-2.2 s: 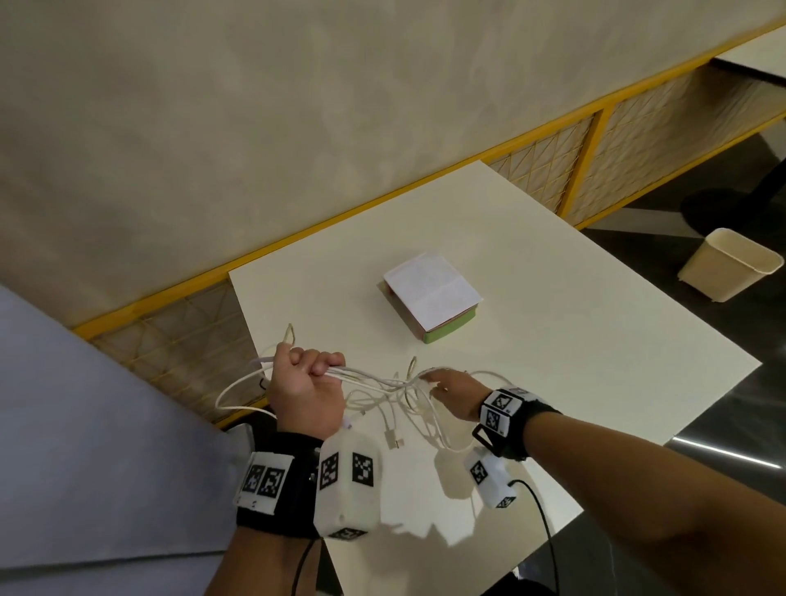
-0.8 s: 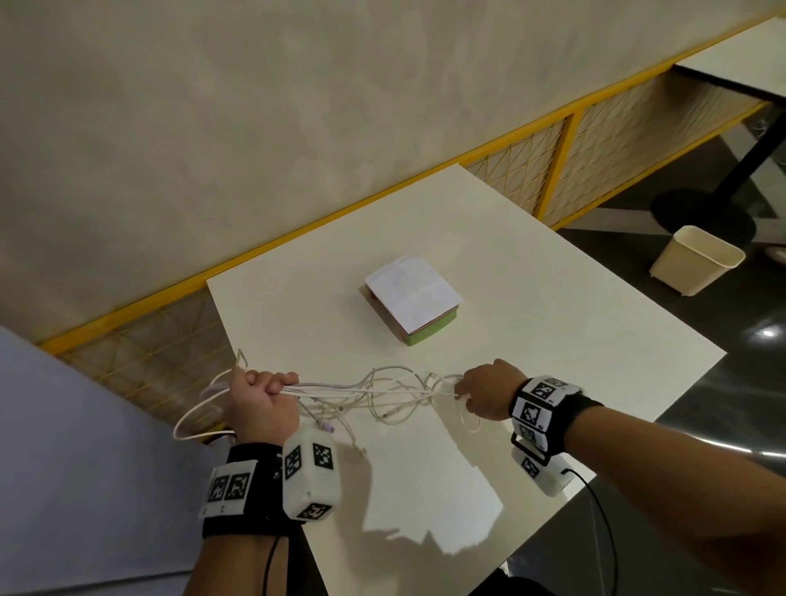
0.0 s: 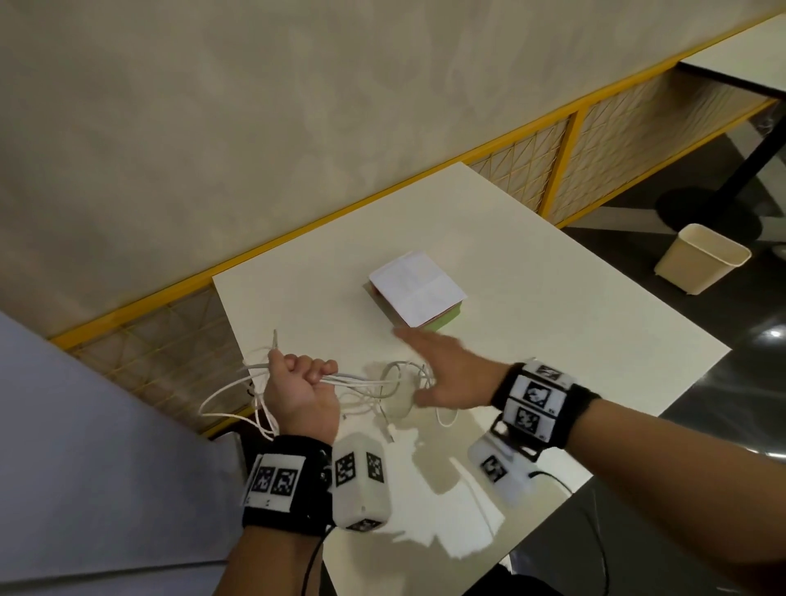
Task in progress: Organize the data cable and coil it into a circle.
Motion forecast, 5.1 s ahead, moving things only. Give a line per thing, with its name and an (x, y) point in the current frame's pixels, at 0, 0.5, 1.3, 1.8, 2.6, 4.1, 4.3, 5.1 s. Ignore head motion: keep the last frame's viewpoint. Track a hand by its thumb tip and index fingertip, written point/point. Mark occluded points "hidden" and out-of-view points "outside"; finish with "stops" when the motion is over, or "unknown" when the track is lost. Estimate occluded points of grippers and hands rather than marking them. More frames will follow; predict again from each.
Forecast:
white data cable bundle: (349, 383) (347, 391) (343, 389) (387, 375) (387, 392) (413, 387) (426, 411) (430, 441)
left hand: (284, 347)/(291, 367) (261, 365)/(261, 383) (412, 372)/(427, 379) (334, 347)/(334, 366) (326, 360)/(325, 383) (267, 381)/(264, 405) (290, 378)/(288, 402) (327, 361)/(326, 389)
right hand: (408, 400)/(396, 331) (404, 393)/(433, 406) (436, 363)/(449, 381) (471, 367)/(481, 384) (480, 405)/(475, 359) (489, 374)/(506, 383) (481, 416)/(471, 356) (373, 418)/(370, 408)

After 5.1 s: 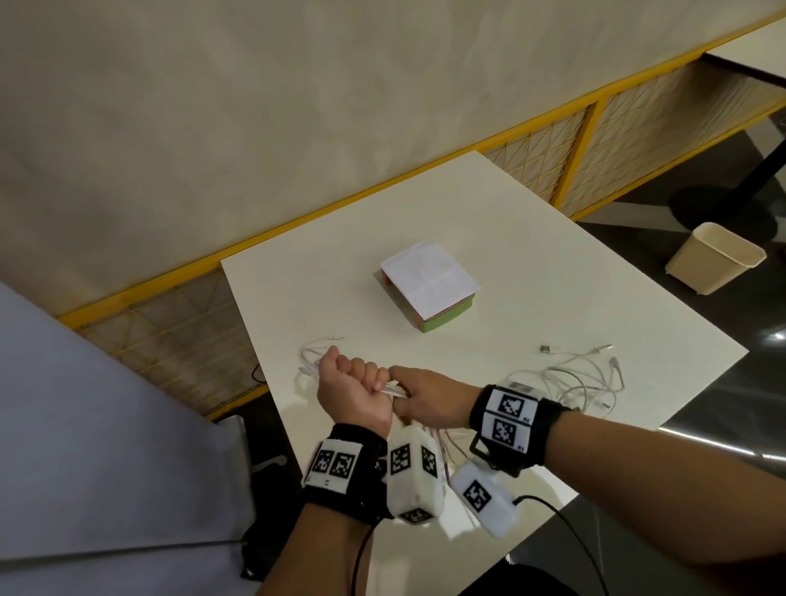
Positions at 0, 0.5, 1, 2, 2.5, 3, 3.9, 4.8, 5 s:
white data cable bundle: (445, 435) (473, 466) (472, 472) (525, 428) (552, 377) (542, 382) (469, 424) (439, 436) (435, 436)
left hand: (341, 350)/(340, 379) (360, 372)/(358, 406) (363, 377)/(363, 413) (334, 380)/(335, 363) (430, 377)/(430, 424) (442, 406)/(427, 436) (412, 408)/(396, 417) (437, 397)/(434, 394) (434, 389)/(426, 383)
right hand: (387, 410)/(383, 399) (399, 431)/(426, 442) (409, 430)/(422, 437) (441, 384)/(492, 386) (472, 309)/(524, 318) (481, 309)/(520, 331) (395, 397)/(432, 394) (391, 330)/(394, 362) (384, 331)/(390, 363)

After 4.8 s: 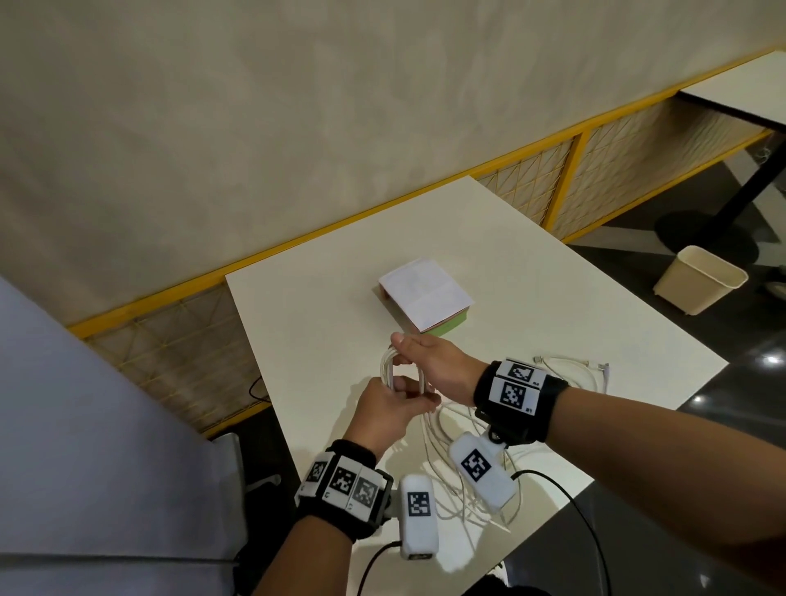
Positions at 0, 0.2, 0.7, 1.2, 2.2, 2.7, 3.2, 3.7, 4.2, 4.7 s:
white data cable bundle: (435, 433) (431, 433) (429, 436) (427, 435) (418, 426) (411, 404) (419, 406) (415, 389) (405, 383) (381, 362)
left hand: (433, 397)/(430, 395) (430, 390)/(423, 384) (430, 380)/(425, 409) (411, 363)/(421, 391) (411, 397)/(392, 405) (444, 417)/(423, 418) (448, 413)/(445, 398) (424, 409)/(425, 415) (425, 391)/(435, 397) (411, 347)/(402, 359)
right hand: (390, 333)/(392, 363) (384, 332)/(389, 364) (400, 326)/(397, 353) (397, 374)/(391, 366) (442, 395)/(423, 390) (423, 387)/(395, 354) (431, 376)/(398, 358) (408, 373)/(388, 350) (413, 377)/(390, 330) (407, 431)/(406, 445)

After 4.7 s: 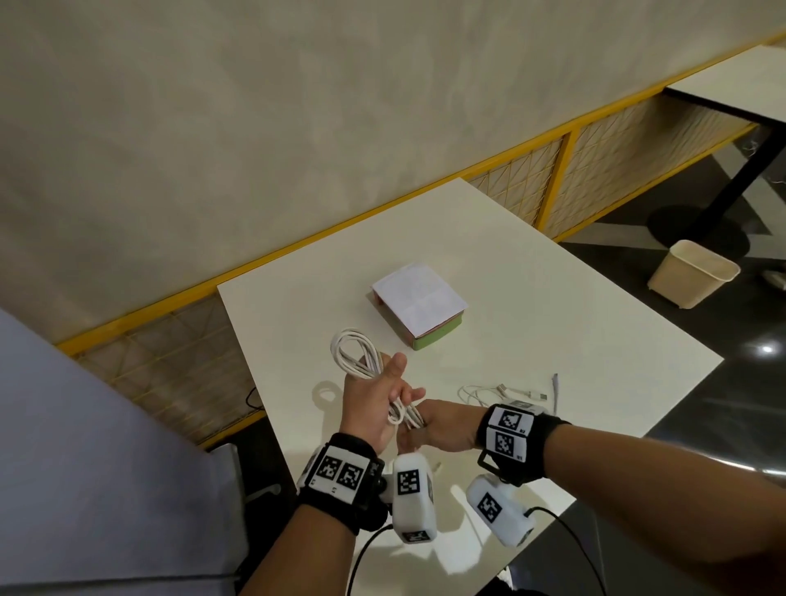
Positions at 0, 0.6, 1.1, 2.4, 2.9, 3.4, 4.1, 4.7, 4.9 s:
white data cable bundle: (375, 372) (377, 406) (405, 405) (412, 397) (387, 384) (382, 380) (372, 401) (410, 403) (409, 404)
left hand: (405, 357)/(396, 369) (409, 398)/(382, 408) (449, 425)/(420, 424) (438, 405)/(438, 413) (396, 364)/(407, 384) (395, 359)/(405, 362) (401, 382)/(386, 396) (436, 411)/(432, 415) (433, 410)/(430, 412)
right hand: (404, 442)/(403, 456) (451, 358)/(446, 352) (413, 376)/(396, 350) (421, 375)/(384, 367) (408, 450)/(396, 415) (397, 421)/(423, 446) (447, 400)/(457, 398) (446, 397)/(418, 375) (436, 385)/(416, 335)

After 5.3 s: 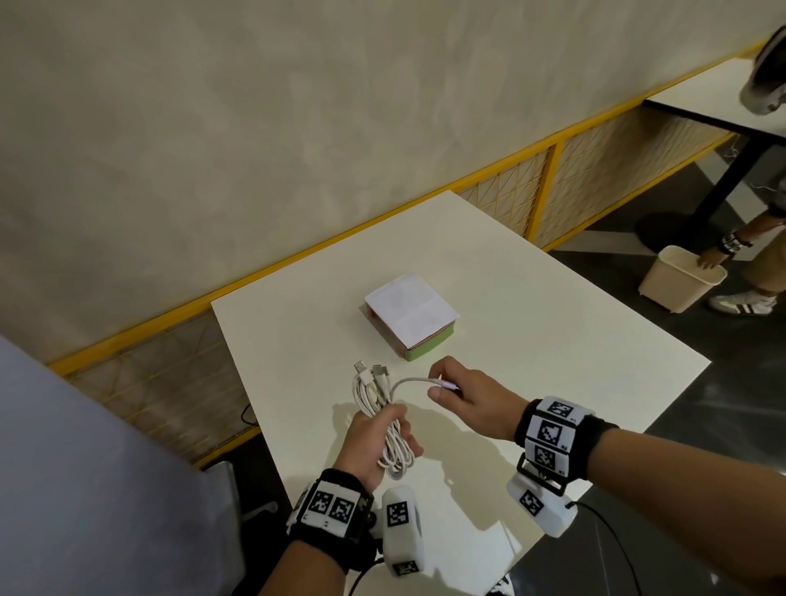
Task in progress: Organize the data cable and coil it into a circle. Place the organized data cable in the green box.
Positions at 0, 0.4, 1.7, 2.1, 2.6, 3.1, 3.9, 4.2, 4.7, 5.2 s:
white data cable bundle: (384, 415) (393, 410) (402, 327) (423, 321) (423, 318) (433, 329) (460, 339) (455, 321) (446, 323) (438, 321)
green box drawer: (429, 342) (429, 342) (429, 342) (442, 331) (454, 357) (452, 347) stops
left hand: (404, 413)/(400, 425) (423, 401)/(418, 412) (401, 351)/(387, 343) (421, 348)/(410, 335) (420, 346)/(408, 343) (422, 363)/(413, 358) (438, 386)/(442, 371) (443, 345)/(437, 305) (414, 338)/(387, 320) (428, 361)/(388, 322)
right hand: (430, 387)/(434, 387) (410, 384)/(404, 388) (453, 369)/(436, 339) (448, 368)/(434, 335) (477, 398)/(469, 375) (476, 343)/(470, 341) (451, 366)/(459, 360) (471, 352)/(475, 348) (468, 345)/(470, 346) (459, 373)/(463, 359)

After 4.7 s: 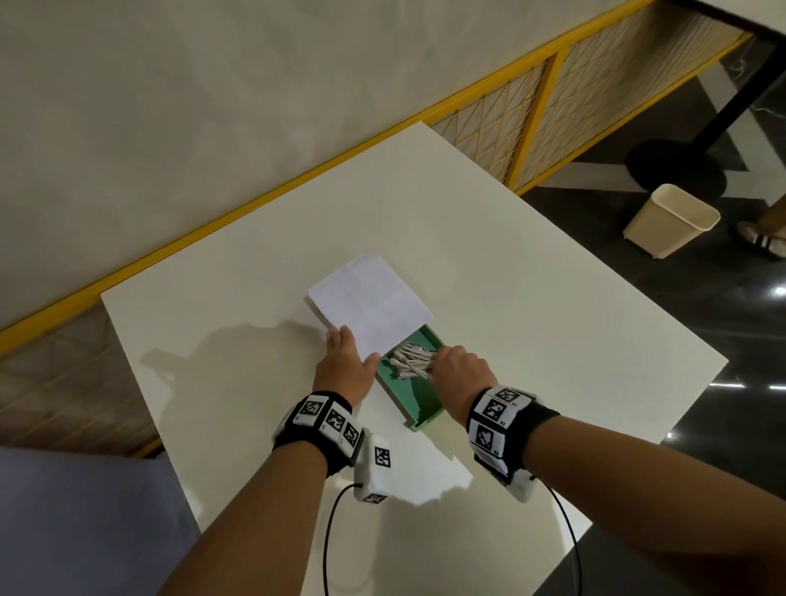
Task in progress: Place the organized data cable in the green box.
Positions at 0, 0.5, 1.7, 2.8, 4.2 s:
green box drawer: (418, 381) (418, 381) (418, 381) (420, 367) (402, 351)
left hand: (374, 351)/(339, 324) (392, 378)/(340, 325) (393, 371)/(343, 326) (382, 359)/(399, 325) (365, 355)/(390, 332)
right hand: (443, 362)/(446, 359) (432, 397)/(438, 380) (390, 370)/(424, 328) (461, 347)/(440, 372) (407, 348)/(410, 355)

